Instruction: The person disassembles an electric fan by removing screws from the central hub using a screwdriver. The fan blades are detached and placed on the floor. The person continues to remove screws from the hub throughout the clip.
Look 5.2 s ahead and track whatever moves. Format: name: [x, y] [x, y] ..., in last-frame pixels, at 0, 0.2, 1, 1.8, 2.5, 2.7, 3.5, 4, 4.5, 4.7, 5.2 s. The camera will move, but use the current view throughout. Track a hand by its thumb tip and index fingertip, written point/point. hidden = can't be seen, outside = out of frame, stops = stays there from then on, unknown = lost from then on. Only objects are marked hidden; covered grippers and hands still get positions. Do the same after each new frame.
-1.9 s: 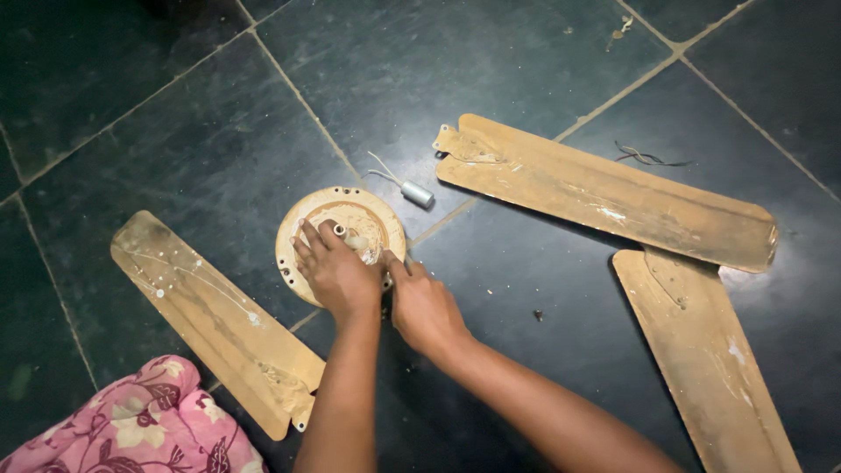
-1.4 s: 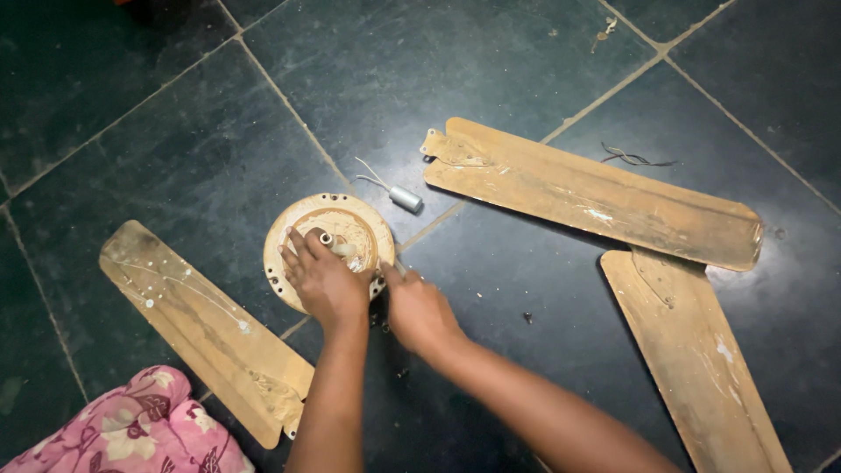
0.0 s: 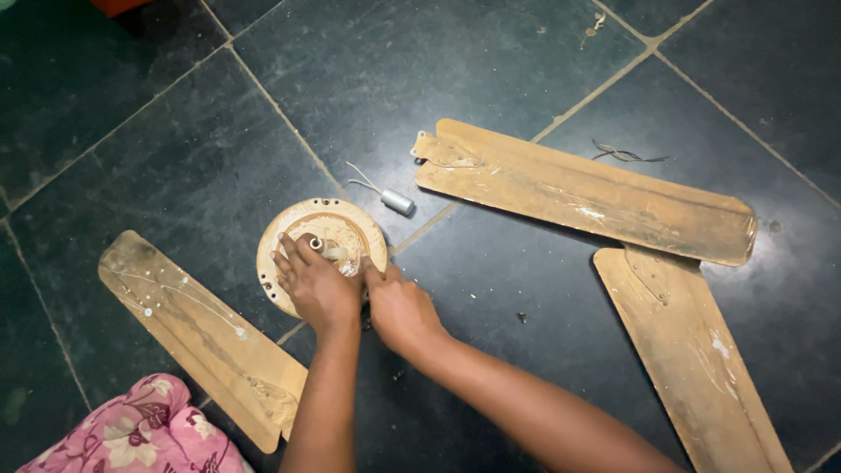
left hand: [363, 261]/[301, 238] [362, 252]/[299, 234] [352, 261]/[301, 239] [362, 265]/[294, 240] [360, 268]/[299, 243] [356, 260]/[300, 242] [345, 252]/[300, 239] [356, 265]/[297, 243] [343, 259]/[300, 239] [363, 269]/[294, 242] [360, 262]/[301, 239]
right hand: [382, 296]/[371, 255] [378, 283]/[375, 250] [369, 285]/[369, 253] [379, 297]/[369, 255] [376, 295]/[369, 259] [370, 291]/[369, 256] [370, 284]/[371, 254] [370, 279]/[368, 251] [369, 276]/[369, 249] [383, 288]/[372, 256] [374, 283]/[371, 252]

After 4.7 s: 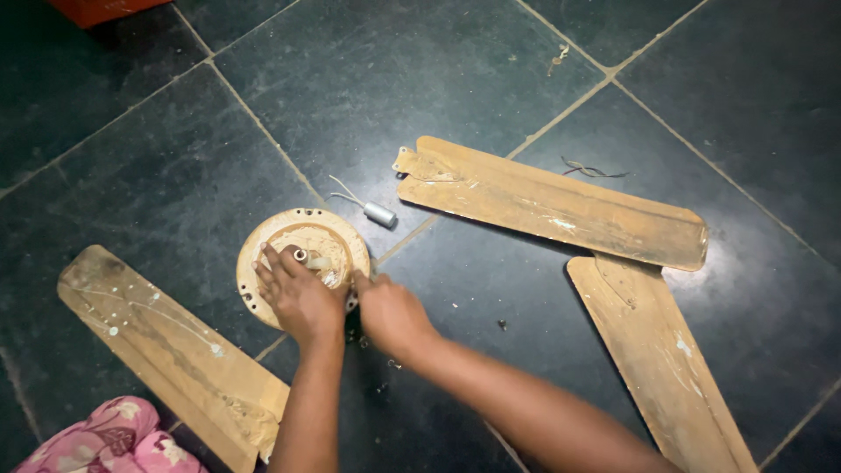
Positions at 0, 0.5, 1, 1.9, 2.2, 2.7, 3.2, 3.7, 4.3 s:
yellow-handled screwdriver: [356, 276] hidden hidden hidden hidden hidden hidden [338, 253] hidden
left hand: [350, 278]/[283, 251] [346, 272]/[290, 249] [344, 272]/[287, 251] [316, 269]/[290, 249] [342, 274]/[291, 251] [340, 275]/[290, 252] [338, 279]/[290, 257] [338, 275]/[289, 252] [329, 280]/[289, 249]
right hand: [372, 296]/[360, 265] [362, 290]/[359, 260] [364, 297]/[354, 260] [360, 285]/[356, 253] [361, 284]/[354, 251] [353, 279]/[349, 248] [354, 281]/[346, 244] [349, 281]/[343, 245] [348, 276]/[344, 239]

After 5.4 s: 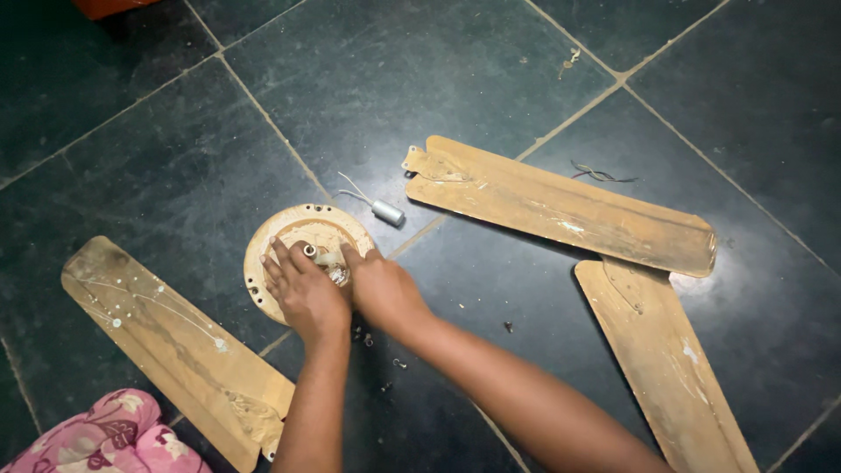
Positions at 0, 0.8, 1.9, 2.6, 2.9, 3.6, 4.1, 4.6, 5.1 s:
left hand: [342, 273]/[297, 247] [314, 267]/[295, 246] [337, 276]/[297, 253] [337, 277]/[299, 249] [347, 285]/[298, 250] [357, 286]/[301, 250] [348, 271]/[293, 248] [348, 287]/[294, 252] [345, 275]/[291, 251]
right hand: [353, 279]/[349, 242] [344, 282]/[347, 242] [356, 283]/[351, 243] [361, 286]/[354, 248] [361, 282]/[358, 244] [361, 278]/[354, 232] [366, 295]/[354, 260] [363, 289]/[355, 254] [364, 296]/[353, 261]

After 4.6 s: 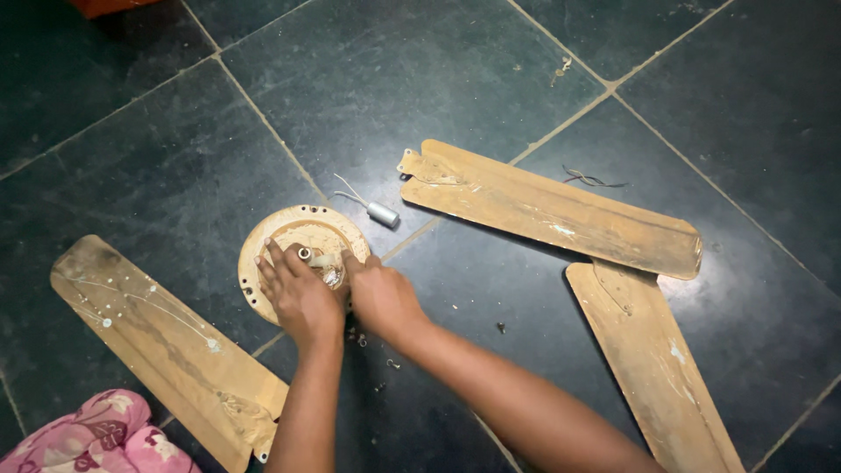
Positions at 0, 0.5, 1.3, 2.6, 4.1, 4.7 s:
right hand: [360, 287]/[351, 252] [361, 294]/[349, 259] [364, 292]/[349, 257] [358, 272]/[345, 243] [359, 259]/[342, 246] [364, 269]/[343, 252]

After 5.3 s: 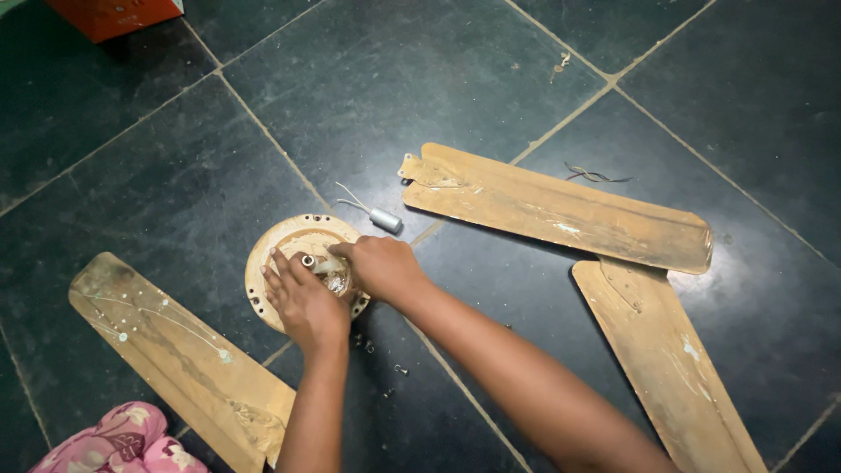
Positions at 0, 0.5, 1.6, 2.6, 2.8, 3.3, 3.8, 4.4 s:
yellow-handled screwdriver: hidden hidden [335, 240] [375, 259] [401, 232] [422, 252] [422, 220] [423, 218]
left hand: [351, 292]/[295, 257] [349, 291]/[294, 257] [353, 284]/[294, 255] [355, 288]/[297, 255] [354, 289]/[297, 252] [344, 298]/[275, 241] [337, 294]/[289, 234] [336, 287]/[286, 229]
right hand: [351, 267]/[334, 250] [352, 259]/[338, 245] [350, 255]/[333, 241] [389, 274]/[373, 260] [415, 253]/[400, 229] [430, 266]/[421, 248] [422, 234]/[420, 211] [426, 232]/[426, 214]

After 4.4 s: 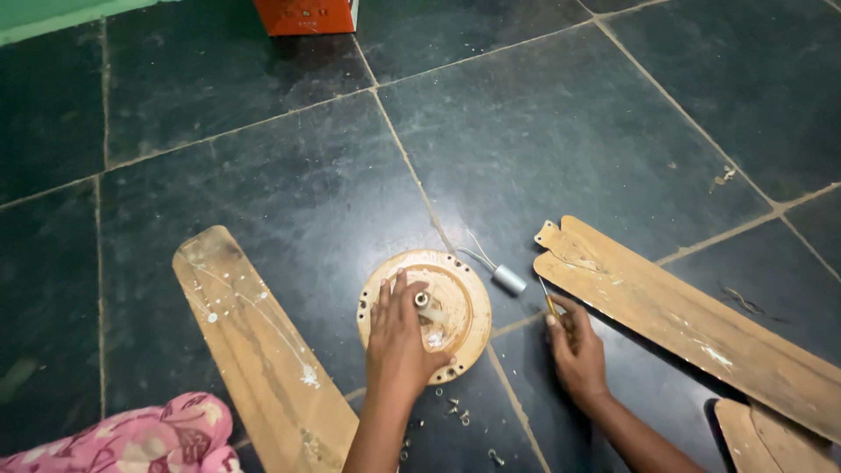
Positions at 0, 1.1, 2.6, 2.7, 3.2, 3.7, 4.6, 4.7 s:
round beige fan motor hub: [424, 317] [423, 355] [432, 310] [426, 306] [414, 323] [409, 321] stops
yellow-handled screwdriver: [551, 305] outside [551, 357] [516, 370] [459, 414] [468, 384] [450, 415] [471, 393]
left hand: [453, 359]/[421, 281] [437, 460]/[387, 423] [398, 405]/[396, 373] [383, 414]/[394, 375] [371, 424]/[402, 385] [377, 427]/[413, 387] [387, 423]/[443, 392] [389, 424]/[446, 393]
right hand: [551, 322]/[553, 301] outside [551, 396]/[563, 368] [525, 404]/[532, 380] [463, 435]/[459, 399] [469, 416]/[466, 382] [459, 429]/[456, 397] [470, 425]/[466, 392]

